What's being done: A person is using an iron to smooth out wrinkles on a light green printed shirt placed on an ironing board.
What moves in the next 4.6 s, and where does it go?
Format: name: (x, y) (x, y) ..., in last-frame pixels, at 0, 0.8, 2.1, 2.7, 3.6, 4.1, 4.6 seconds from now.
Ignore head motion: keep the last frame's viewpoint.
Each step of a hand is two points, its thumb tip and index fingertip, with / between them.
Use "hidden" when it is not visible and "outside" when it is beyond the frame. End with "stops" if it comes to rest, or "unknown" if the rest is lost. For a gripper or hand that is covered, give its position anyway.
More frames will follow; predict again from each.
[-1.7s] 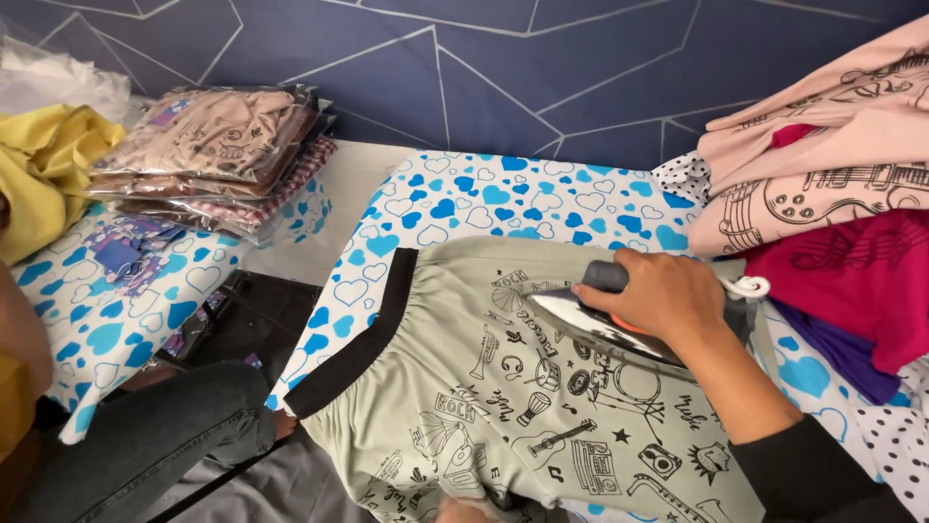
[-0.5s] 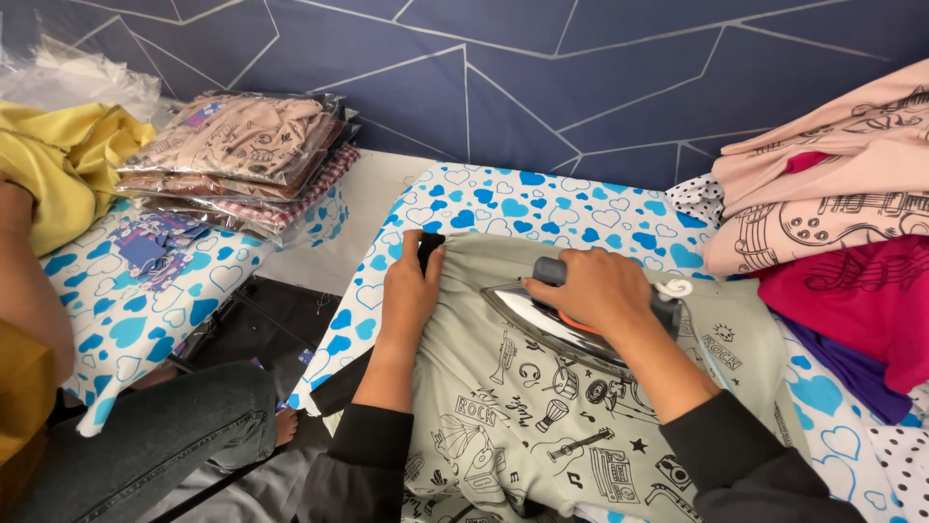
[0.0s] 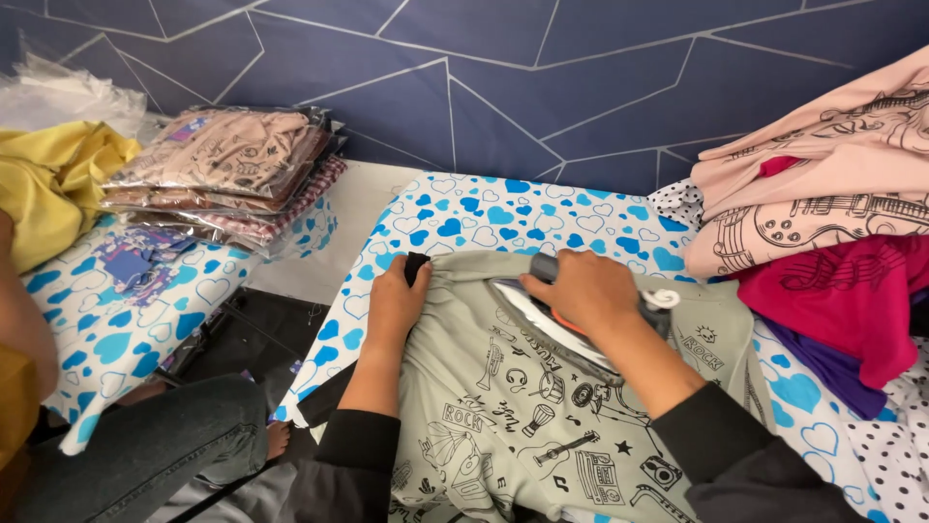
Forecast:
clothes iron with grey handle: (578, 317) (695, 339) (571, 306) (611, 323) (695, 415) (705, 416) (659, 405)
left hand: (428, 264)/(407, 261) (423, 257)/(414, 252) (428, 256)/(417, 253) (426, 258)/(415, 256) (424, 262)/(413, 255) (433, 283)/(405, 277) (420, 300)/(406, 295)
right hand: (520, 281)/(565, 275) (647, 280)/(697, 299) (516, 269)/(556, 263) (553, 296)/(597, 283) (668, 417)/(697, 388) (676, 423)/(703, 380) (614, 398)/(649, 359)

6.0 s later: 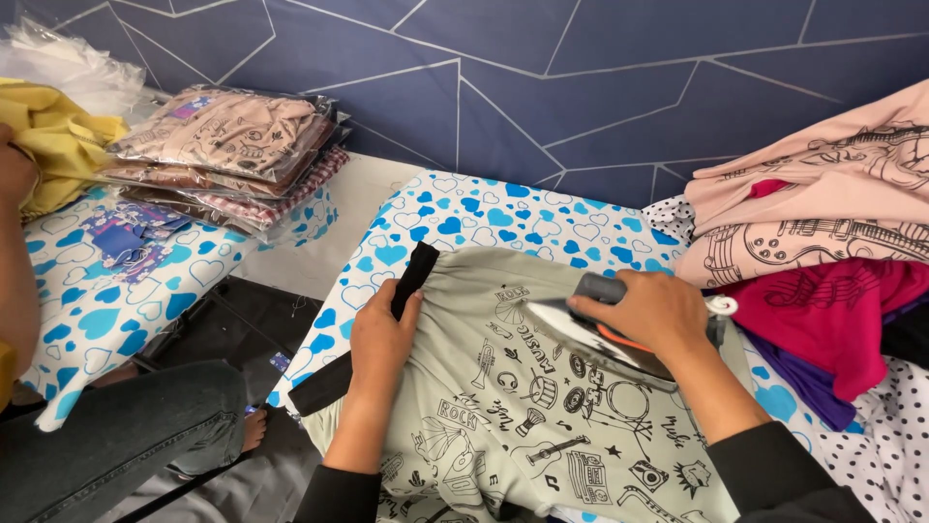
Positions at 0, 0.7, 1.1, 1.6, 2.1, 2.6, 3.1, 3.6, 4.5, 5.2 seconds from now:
clothes iron with grey handle: (624, 328) (576, 315) (580, 314) (654, 332) (666, 404) (700, 445) (661, 450) (630, 423) (628, 390) (586, 384)
light green printed garment: (530, 389) (530, 391) (530, 393) (531, 392) (530, 392) (531, 394) (531, 391) (523, 389) (519, 402) (519, 414)
right hand: (572, 307)/(617, 295) (522, 288)/(572, 280) (535, 283)/(583, 277) (609, 298)/(663, 306) (636, 407)/(669, 370) (675, 454)/(691, 412) (635, 464)/(664, 414) (597, 418)/(642, 390) (589, 390)/(628, 359) (549, 386)/(583, 350)

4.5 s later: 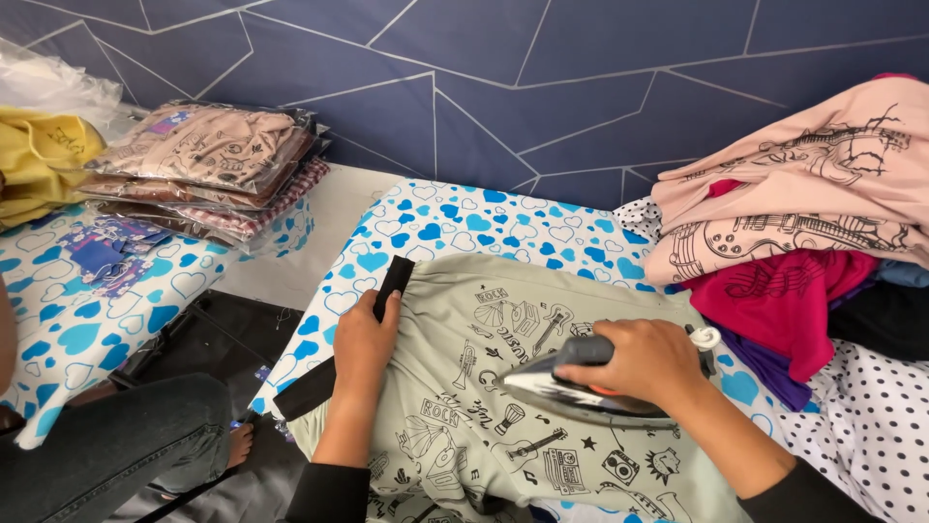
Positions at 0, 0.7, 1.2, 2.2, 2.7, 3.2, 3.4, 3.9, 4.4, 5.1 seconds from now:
clothes iron with grey handle: (602, 381) (562, 377) (561, 333) (552, 307) (619, 326) (648, 350) (643, 383) (649, 391) (642, 409) (616, 373)
right hand: (565, 382)/(602, 352) (528, 380)/(559, 345) (519, 315)/(559, 296) (505, 279)/(552, 273) (579, 285)/(631, 294) (607, 327)/(650, 321) (615, 369)/(651, 355) (616, 380)/(654, 359) (615, 414)/(650, 373) (574, 361)/(613, 339)

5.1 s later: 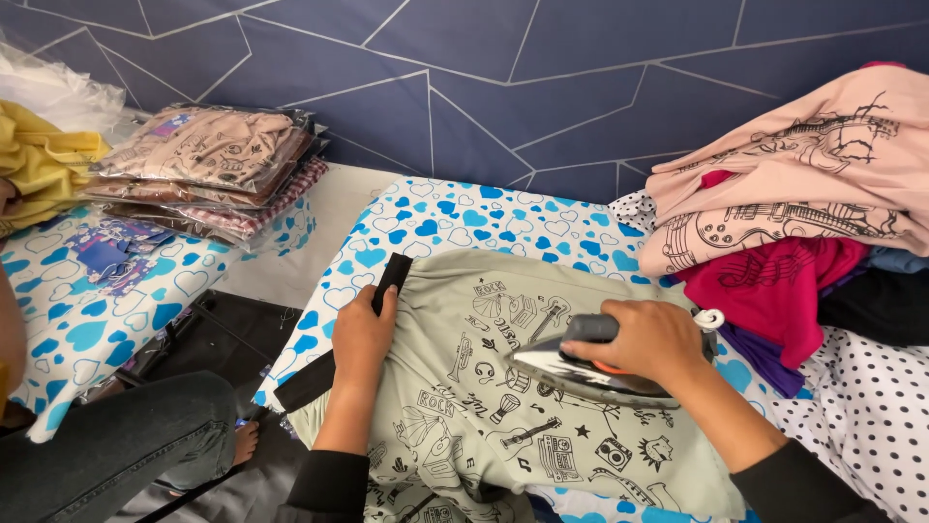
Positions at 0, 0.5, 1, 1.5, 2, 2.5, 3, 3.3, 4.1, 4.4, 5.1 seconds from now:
clothes iron with grey handle: (610, 363) (590, 316) (577, 309) (557, 310) (542, 313) (582, 356) (624, 391) (604, 405) (531, 358) (524, 352) (511, 344)
light green printed garment: (505, 381) (508, 379) (509, 377) (508, 381) (508, 379) (506, 382) (505, 380) (506, 381) (500, 402) stops
right hand: (568, 351)/(607, 330) (545, 281)/(594, 286) (535, 284)/(580, 279) (512, 288)/(557, 277) (486, 287)/(535, 277) (539, 336)/(583, 322) (593, 390)/(628, 360) (574, 412)/(608, 376) (496, 351)/(530, 323) (486, 343)/(524, 321) (471, 329)/(510, 309)

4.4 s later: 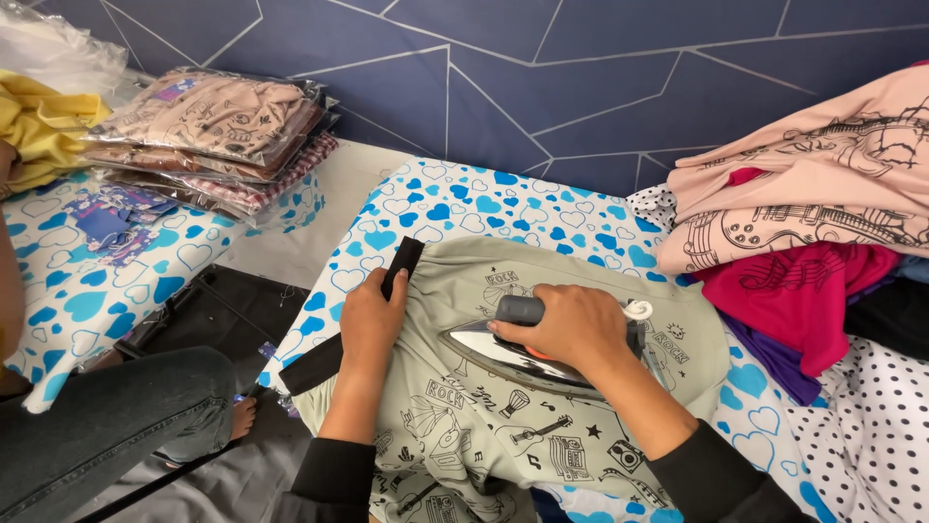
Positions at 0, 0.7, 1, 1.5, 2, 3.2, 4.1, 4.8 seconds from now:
clothes iron with grey handle: (537, 346) (525, 336) (521, 330) (526, 318) (546, 312) (585, 304) (643, 336) (633, 385)
light green printed garment: (508, 392) (508, 389) (506, 385) (513, 377) stops
right hand: (499, 334)/(538, 313) (484, 320)/(524, 300) (481, 313)/(521, 293) (486, 303)/(528, 283) (500, 290)/(547, 276) (548, 272)/(593, 268) (604, 313)/(646, 299) (605, 381)/(637, 349)

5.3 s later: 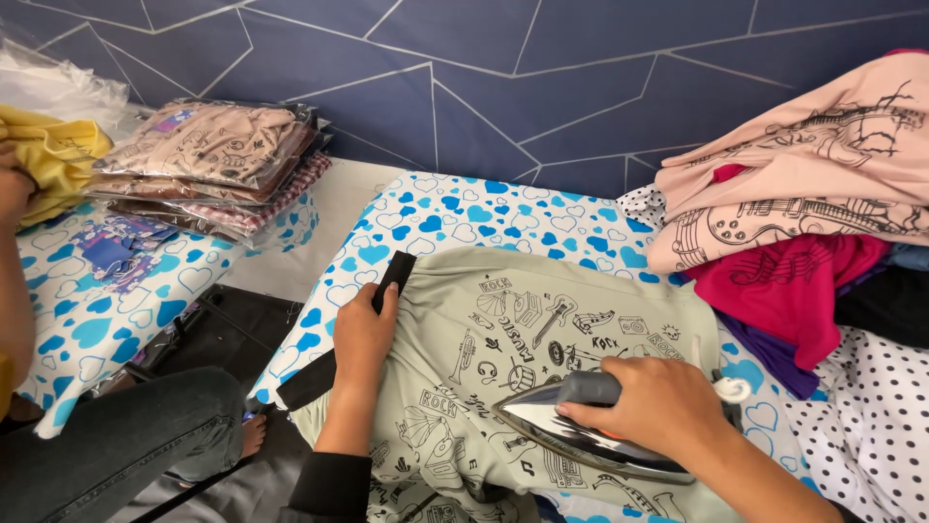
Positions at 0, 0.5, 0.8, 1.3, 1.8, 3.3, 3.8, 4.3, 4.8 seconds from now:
clothes iron with grey handle: (602, 424) (631, 428) (632, 426) (634, 414) (630, 379) (571, 338) (554, 329) (553, 314) (547, 297)
right hand: (564, 410)/(610, 392) (604, 435)/(643, 400) (605, 432)/(646, 393) (608, 414)/(646, 377) (598, 370)/(638, 342) (537, 330)/(573, 306) (516, 315)/(558, 293) (510, 290)/(559, 276) (501, 274)/(551, 265)

